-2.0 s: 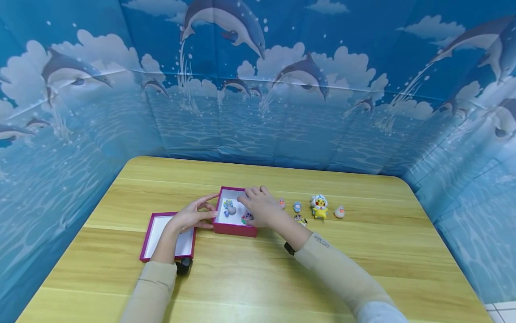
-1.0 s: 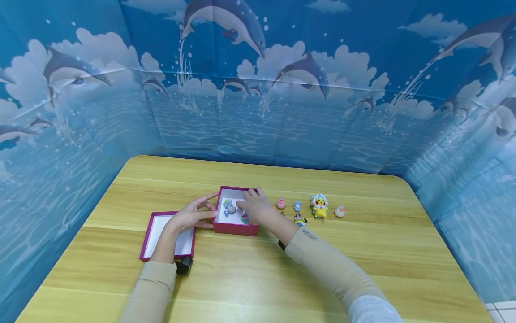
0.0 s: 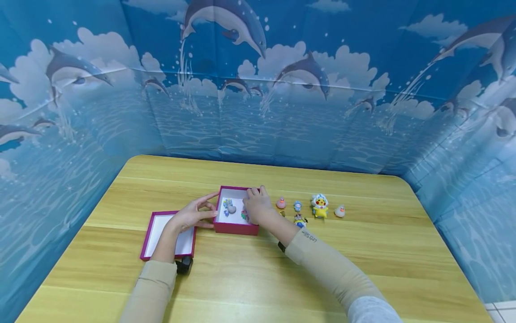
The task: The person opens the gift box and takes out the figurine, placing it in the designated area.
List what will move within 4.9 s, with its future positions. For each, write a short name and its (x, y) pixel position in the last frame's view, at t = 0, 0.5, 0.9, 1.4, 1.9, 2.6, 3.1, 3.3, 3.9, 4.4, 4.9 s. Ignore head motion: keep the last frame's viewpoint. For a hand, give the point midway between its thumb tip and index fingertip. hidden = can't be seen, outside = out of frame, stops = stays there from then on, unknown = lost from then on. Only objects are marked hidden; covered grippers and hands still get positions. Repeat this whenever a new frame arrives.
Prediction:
pink and green figurine: (246, 214) (244, 213) (245, 207) (265, 199) (288, 206) (312, 222) (319, 231) stops
right hand: (256, 210) (250, 208) (251, 202) (272, 198) (296, 205) (320, 220) (327, 230) stops

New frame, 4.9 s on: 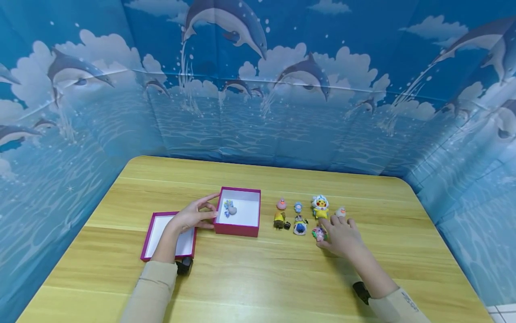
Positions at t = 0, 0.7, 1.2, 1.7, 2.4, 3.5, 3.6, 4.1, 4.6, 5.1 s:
gray and blue figurine: (231, 209) (231, 209) (231, 209) (231, 209) (231, 209) (230, 209) (230, 209) (231, 209) (235, 204) (247, 201)
right hand: (326, 232) (288, 208) (259, 206) (245, 207) (237, 208) (237, 208) (237, 208) (236, 208) (242, 204) (256, 201)

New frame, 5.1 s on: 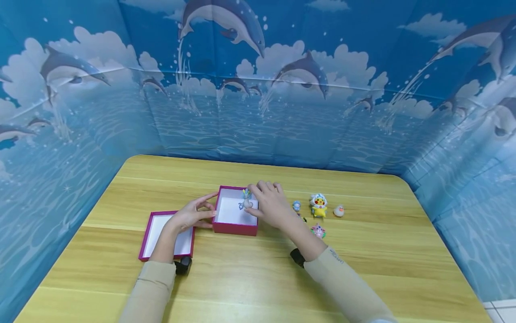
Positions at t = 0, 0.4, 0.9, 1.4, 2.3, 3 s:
gray and blue figurine: (246, 200) (266, 200) (289, 204) (314, 212) (340, 231) (342, 232)
right hand: (254, 200) (275, 200) (298, 204) (323, 213) (349, 230) (350, 231)

